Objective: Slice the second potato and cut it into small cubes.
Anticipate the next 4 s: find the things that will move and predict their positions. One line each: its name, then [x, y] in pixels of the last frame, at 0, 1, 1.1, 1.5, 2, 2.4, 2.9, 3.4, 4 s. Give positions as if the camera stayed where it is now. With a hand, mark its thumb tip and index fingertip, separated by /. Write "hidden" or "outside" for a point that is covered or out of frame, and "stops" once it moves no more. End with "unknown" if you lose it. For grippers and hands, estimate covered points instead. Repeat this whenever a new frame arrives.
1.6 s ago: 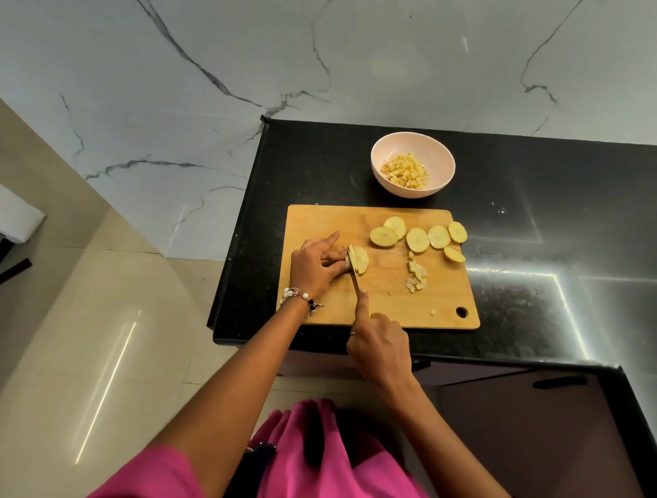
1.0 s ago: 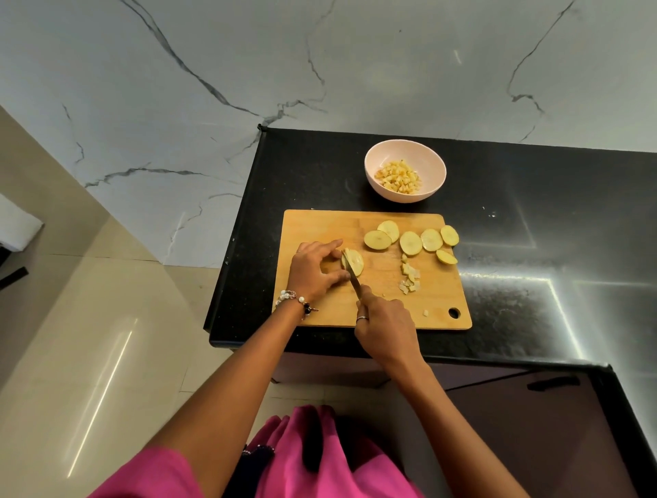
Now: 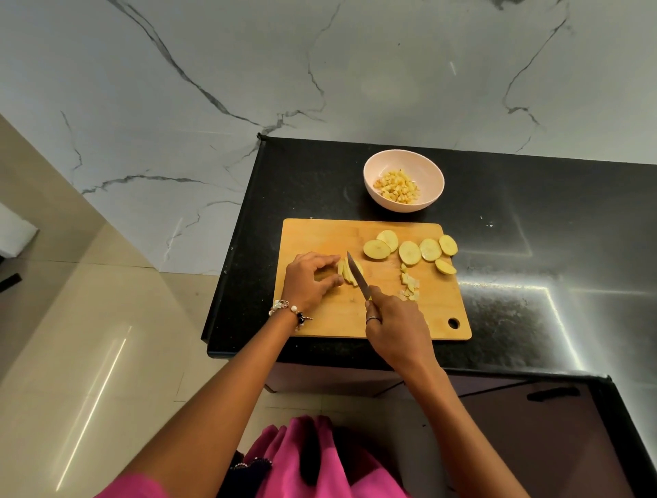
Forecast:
yellow-handled knife: [364, 286] [382, 290] [383, 292] [390, 286] [384, 284] [374, 287] [373, 283] [361, 273] [359, 280]
left hand: [343, 276]/[337, 254] [349, 260]/[330, 263] [351, 260]/[331, 263] [369, 275]/[339, 260] [348, 269]/[358, 241] [339, 269]/[346, 243] [355, 273]/[350, 249] [353, 269]/[351, 251] [348, 272]/[340, 234]
right hand: [370, 298]/[366, 279] [387, 302]/[387, 281] [387, 303]/[385, 283] [395, 298]/[393, 279] [390, 304]/[391, 273] [379, 308]/[381, 275] [377, 300]/[380, 273] [366, 299]/[368, 264] [363, 297]/[369, 265]

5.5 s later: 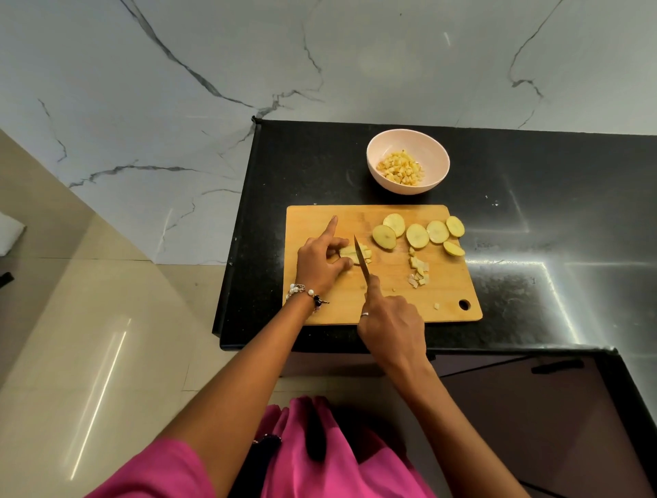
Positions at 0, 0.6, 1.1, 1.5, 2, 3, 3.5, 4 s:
yellow-handled knife: [366, 273] [360, 283] [354, 266] [353, 282] [337, 269] [399, 288] [413, 285] [388, 274]
pale potato slice: [354, 255] [357, 254] [357, 254] [358, 255] [356, 255] [404, 265] stops
potato end slice with skin: [384, 237] [384, 237] [384, 237] [384, 237] [384, 237] [395, 236] [391, 235] [343, 226]
left hand: [351, 258]/[330, 215] [352, 252]/[330, 217] [342, 253]/[320, 217] [346, 249]/[323, 218] [300, 242]/[303, 226] [386, 233]/[383, 217] [399, 243]/[389, 220] [344, 225]/[335, 216]
right hand: [374, 299]/[377, 261] [371, 317]/[370, 275] [363, 286]/[363, 252] [362, 315]/[363, 273] [341, 296]/[348, 258] [402, 312]/[410, 279] [417, 306]/[422, 285] [394, 290]/[397, 269]

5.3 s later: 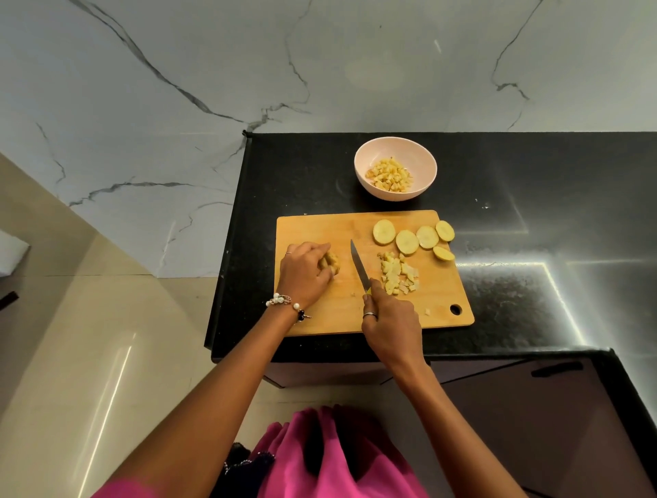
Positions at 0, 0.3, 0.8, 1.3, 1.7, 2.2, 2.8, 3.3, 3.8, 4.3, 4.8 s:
yellow-handled knife: [364, 278] [355, 277] [346, 266] [353, 285] [343, 270] [348, 282] [347, 296] [336, 272] [345, 286] [333, 273] [353, 283]
left hand: [328, 266]/[326, 243] [341, 269]/[334, 246] [340, 268]/[334, 249] [340, 269]/[331, 250] [338, 268]/[331, 250] [337, 271]/[328, 250] [337, 268]/[329, 251] [331, 267]/[326, 255] [324, 262]/[319, 241] [326, 261]/[313, 237] [321, 258]/[317, 241]
right hand: [368, 292]/[372, 270] [360, 289]/[362, 264] [354, 286]/[353, 254] [359, 309]/[360, 272] [355, 295]/[353, 260] [357, 306]/[356, 268] [358, 326]/[357, 284] [348, 294]/[345, 260] [353, 313]/[355, 273] [345, 294]/[342, 259] [358, 300]/[358, 269]

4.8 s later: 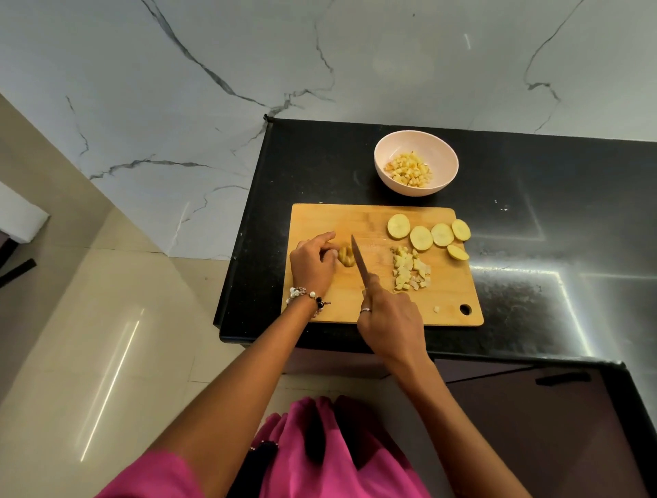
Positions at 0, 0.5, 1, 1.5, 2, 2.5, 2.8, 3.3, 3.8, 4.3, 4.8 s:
yellow-handled knife: [364, 274] [382, 271] [375, 265] [362, 256] [363, 264] [362, 276] [362, 269] [353, 263] [353, 270] [354, 281] [346, 270]
left hand: [334, 247]/[331, 230] [359, 250]/[349, 238] [358, 255]/[351, 235] [358, 254]/[351, 238] [351, 256]/[346, 236] [353, 256]/[345, 226] [349, 257]/[338, 218] [348, 252]/[332, 217] [341, 252]/[327, 219] [343, 249]/[322, 220] [337, 249]/[315, 219]
right hand: [368, 291]/[371, 260] [386, 284]/[389, 259] [379, 280]/[380, 250] [374, 282]/[372, 247] [369, 282]/[371, 250] [371, 309]/[370, 270] [369, 291]/[371, 257] [364, 292]/[363, 255] [361, 292]/[362, 256] [362, 313]/[361, 273] [356, 293]/[355, 257]

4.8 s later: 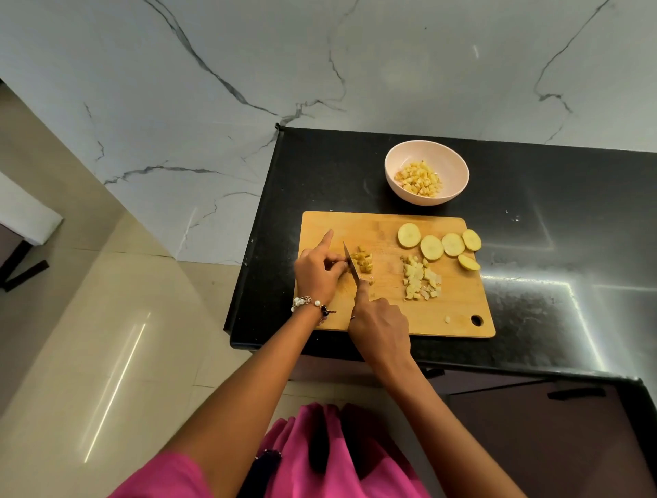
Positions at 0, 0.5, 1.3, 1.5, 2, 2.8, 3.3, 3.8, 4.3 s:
yellow-handled knife: [356, 278] [351, 281] [374, 292] [392, 290] [439, 286] [453, 278] [413, 269] [405, 272] [381, 278]
potato end slice with skin: [360, 261] [402, 260] stops
round potato slice: [409, 235] [409, 235] [409, 235] [409, 235] [409, 235] [410, 233] [394, 213] [366, 262] [363, 264]
left hand: [347, 258]/[326, 227] [316, 245]/[319, 234] [322, 246]/[331, 235] [329, 248]/[337, 235] [392, 274]/[430, 268] [416, 241]/[407, 218] [394, 205]/[388, 203] [364, 253]/[358, 242] [368, 277]/[365, 243]
right hand: [366, 302]/[365, 266] [357, 306]/[359, 270] [380, 316]/[384, 281] [397, 315]/[402, 279] [467, 317]/[448, 287] [458, 293]/[470, 280] [420, 291]/[430, 274] [411, 291]/[420, 272] [391, 312]/[398, 276]

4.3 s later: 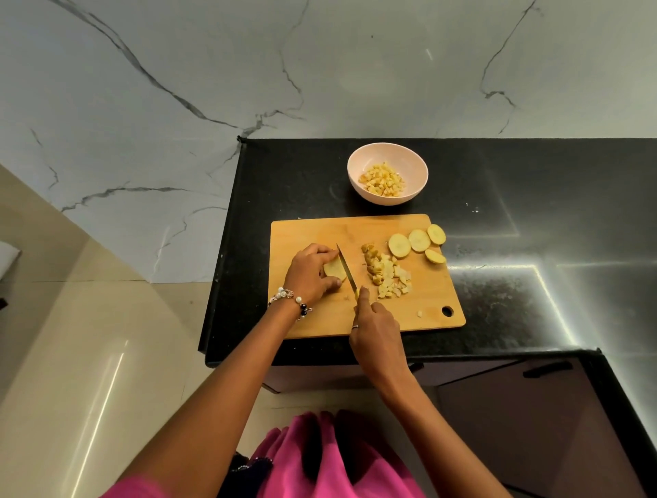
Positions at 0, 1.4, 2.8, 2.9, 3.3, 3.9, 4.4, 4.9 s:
yellow-handled knife: [352, 280] [344, 276] [346, 301] [348, 303] [340, 281] [346, 305] [333, 281] [358, 292]
left hand: [340, 281]/[335, 247] [338, 279]/[332, 249] [335, 279]/[321, 241] [335, 279]/[321, 241] [328, 276]/[315, 242] [332, 276]/[313, 241] [329, 273]/[313, 244] [323, 271]/[314, 245]
right hand: [364, 313]/[368, 277] [355, 303]/[357, 268] [364, 369]/[364, 322] [362, 354]/[364, 312] [350, 306]/[352, 270] [355, 335]/[359, 295] [342, 306]/[347, 273] [366, 314]/[371, 279]

